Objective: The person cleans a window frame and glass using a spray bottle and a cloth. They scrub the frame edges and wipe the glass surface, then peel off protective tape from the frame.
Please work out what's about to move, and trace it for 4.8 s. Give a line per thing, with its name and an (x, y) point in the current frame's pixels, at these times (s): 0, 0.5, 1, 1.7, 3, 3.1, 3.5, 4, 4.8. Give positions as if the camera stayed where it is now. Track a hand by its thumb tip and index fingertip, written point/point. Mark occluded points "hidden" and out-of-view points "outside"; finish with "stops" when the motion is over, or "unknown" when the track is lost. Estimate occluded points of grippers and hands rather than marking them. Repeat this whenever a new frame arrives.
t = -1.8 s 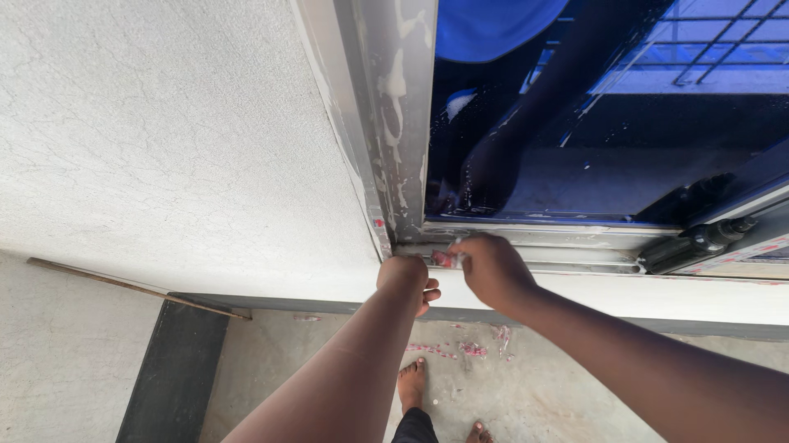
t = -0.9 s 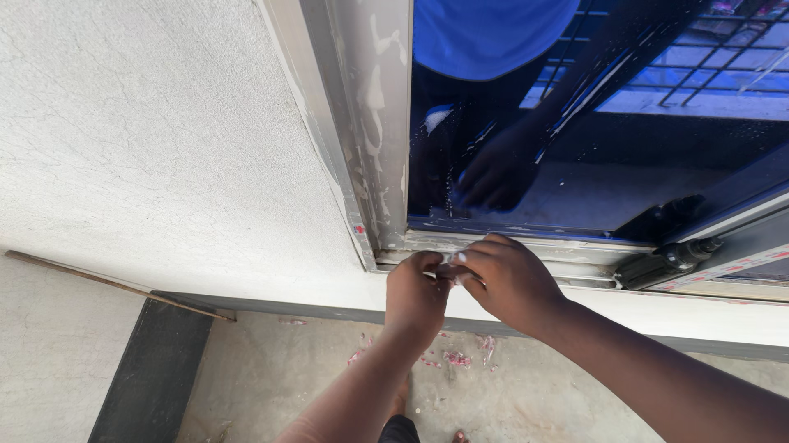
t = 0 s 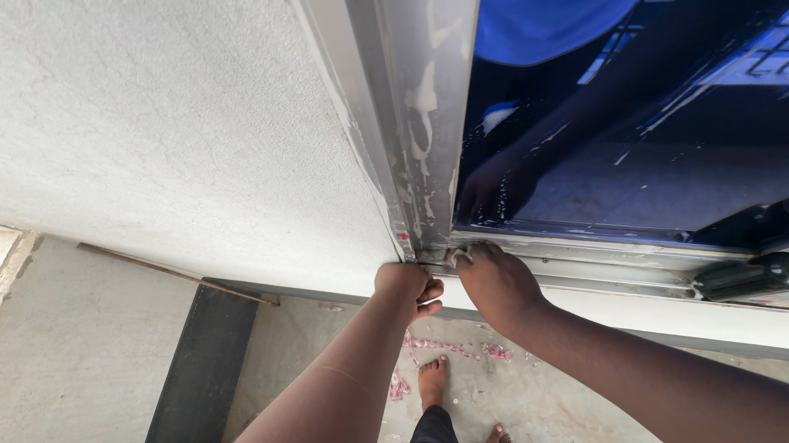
red soapy scrubbing cloth: (456, 257) (459, 261) (461, 265) hidden (585, 268) (610, 273) (609, 289) (541, 276) (781, 313)
left hand: (422, 274)/(432, 274) (422, 270)/(434, 270) (431, 268)/(435, 270) (427, 270)/(436, 268) (435, 269)/(447, 272) (437, 268)/(449, 271) (448, 277)/(454, 275) (455, 274)/(460, 275) (718, 286)/(691, 257)
right hand: (477, 276)/(468, 262) (430, 267)/(425, 261) (491, 280)/(491, 277) (464, 273)/(459, 259) (599, 290)/(596, 275) (623, 291)/(609, 275) (619, 312)/(602, 291) (553, 308)/(549, 286) outside

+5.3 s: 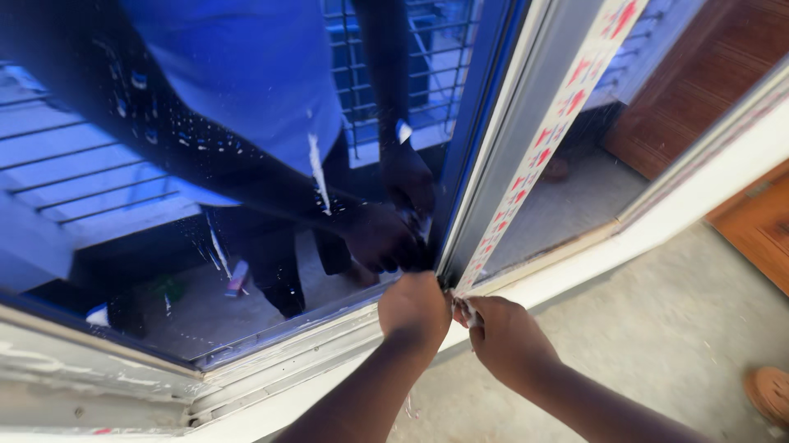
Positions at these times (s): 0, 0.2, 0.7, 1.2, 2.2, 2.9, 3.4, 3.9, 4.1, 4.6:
red soapy scrubbing cloth: (465, 313) (453, 314) (286, 358) (234, 370) (422, 302) (424, 307) (426, 311) (374, 345) hidden hidden
black spray bottle: (444, 290) (413, 304) (166, 396) (170, 398) (181, 404) stops
left hand: (446, 295)/(435, 299) (419, 306)/(405, 313) (176, 402)/(164, 412) (151, 410)/(143, 429) (331, 366)/(332, 363) (333, 362)/(333, 359) (336, 369)/(339, 356) stops
right hand: (482, 324)/(470, 318) (471, 324)/(455, 317) (305, 366)/(281, 340) (255, 380)/(235, 355) (426, 310)/(429, 309) (412, 340)/(408, 332) (447, 327)/(438, 316) (384, 353)/(375, 343) (402, 356)/(386, 343) (376, 360)/(369, 348)

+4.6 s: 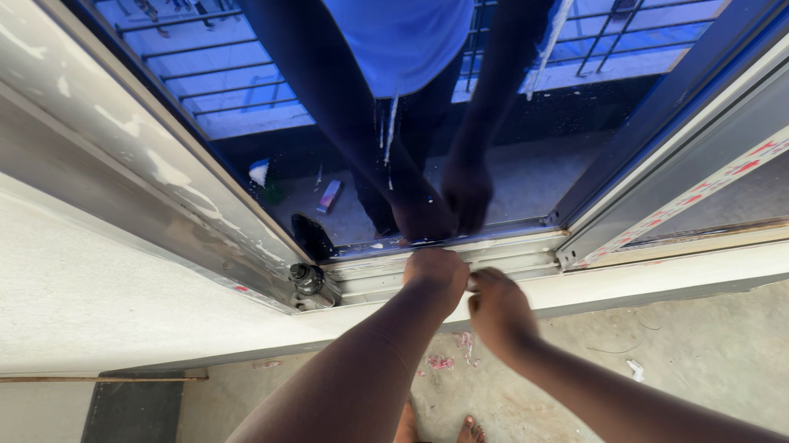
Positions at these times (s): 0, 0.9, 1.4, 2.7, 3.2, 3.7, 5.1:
red soapy scrubbing cloth: hidden (566, 244) (542, 263) (553, 257) (447, 285) (424, 287) outside
left hand: (442, 292)/(445, 283) (444, 287)/(434, 282) (453, 308)/(455, 294) (456, 308)/(458, 309) (419, 328)/(422, 313) (419, 305)/(414, 294) (637, 268)/(620, 259)
right hand: (477, 296)/(471, 284) (571, 245)/(568, 235) (548, 250)/(548, 261) (570, 242)/(571, 250) (451, 275)/(456, 273) (435, 278)/(433, 270) (781, 251)/(747, 241)

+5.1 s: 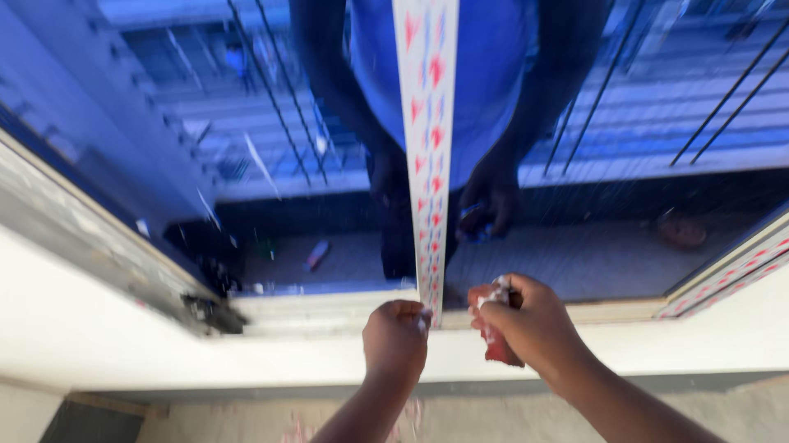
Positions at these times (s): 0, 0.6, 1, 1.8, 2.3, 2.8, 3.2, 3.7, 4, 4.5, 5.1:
red soapy scrubbing cloth: (496, 322) (492, 359) (486, 352) (472, 290) (459, 291) (458, 290) (458, 292) (462, 298) (463, 297) (462, 304) (468, 298)
left hand: (424, 315)/(420, 308) (433, 334)/(423, 328) (431, 328)/(426, 322) (435, 281)/(410, 272) (428, 287)/(417, 281) (439, 282)/(422, 288) (431, 283)/(420, 280) (439, 280)/(424, 276) (423, 278)/(423, 280) (427, 283)/(426, 288) (436, 282)/(437, 287)
right hand: (484, 306)/(479, 301) (482, 341)/(478, 339) (478, 334)/(472, 335) (460, 302)/(459, 293) (451, 303)/(446, 293) (449, 302)/(446, 293) (453, 306)/(447, 288) (455, 310)/(447, 283) (457, 310)/(448, 280) (458, 317)/(446, 287) (457, 308)/(454, 285)

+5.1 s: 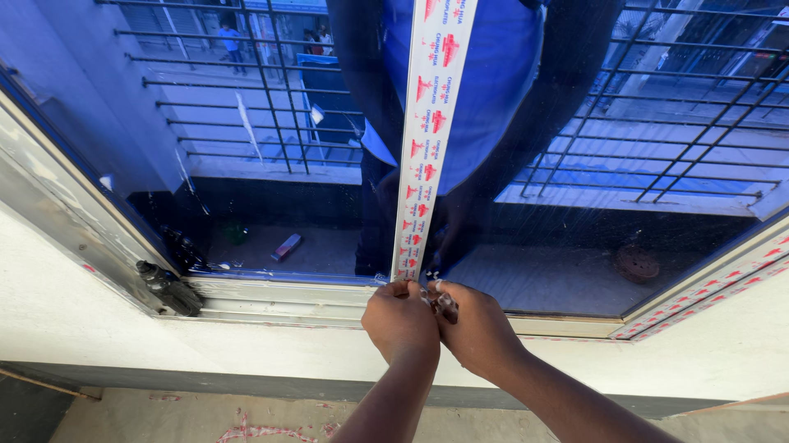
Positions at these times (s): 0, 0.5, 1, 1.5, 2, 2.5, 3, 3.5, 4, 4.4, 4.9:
red soapy scrubbing cloth: (443, 305) (445, 310) (446, 312) (447, 315) (449, 315) (450, 318) (452, 320) (448, 322) (445, 313) stops
right hand: (430, 315)/(430, 290) (433, 325)/(435, 297) (431, 332)/(431, 308) (439, 328)/(436, 298) (442, 332)/(442, 306) (441, 330)/(440, 311) (441, 333)/(441, 313) (433, 336)/(434, 323) (434, 327)/(436, 305) (439, 325)/(436, 299) (437, 323)/(433, 297)

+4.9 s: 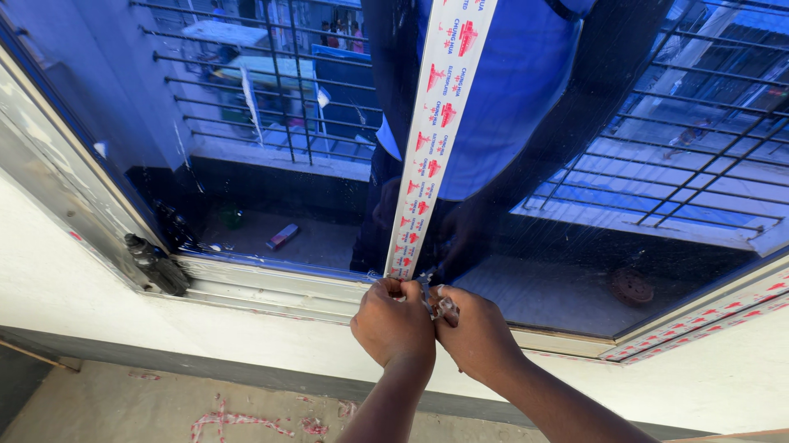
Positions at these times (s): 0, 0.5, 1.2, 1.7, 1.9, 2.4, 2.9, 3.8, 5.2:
red soapy scrubbing cloth: (444, 308) (453, 308) (431, 296) (439, 300) (438, 297) (443, 299) (426, 327) (545, 348) outside
left hand: (403, 282)/(402, 290) (395, 278)/(391, 292) (396, 277)/(393, 289) (394, 285)/(385, 293) (394, 288)/(375, 289) (394, 288)/(384, 284) (392, 335)/(389, 327) (393, 337)/(376, 299) outside
right hand: (434, 322)/(432, 296) (444, 326)/(441, 296) (428, 306)/(424, 283) (437, 310)/(431, 294) (435, 311)/(429, 290) (438, 315)/(435, 290) (405, 284)/(400, 303) (531, 321)/(520, 314) outside

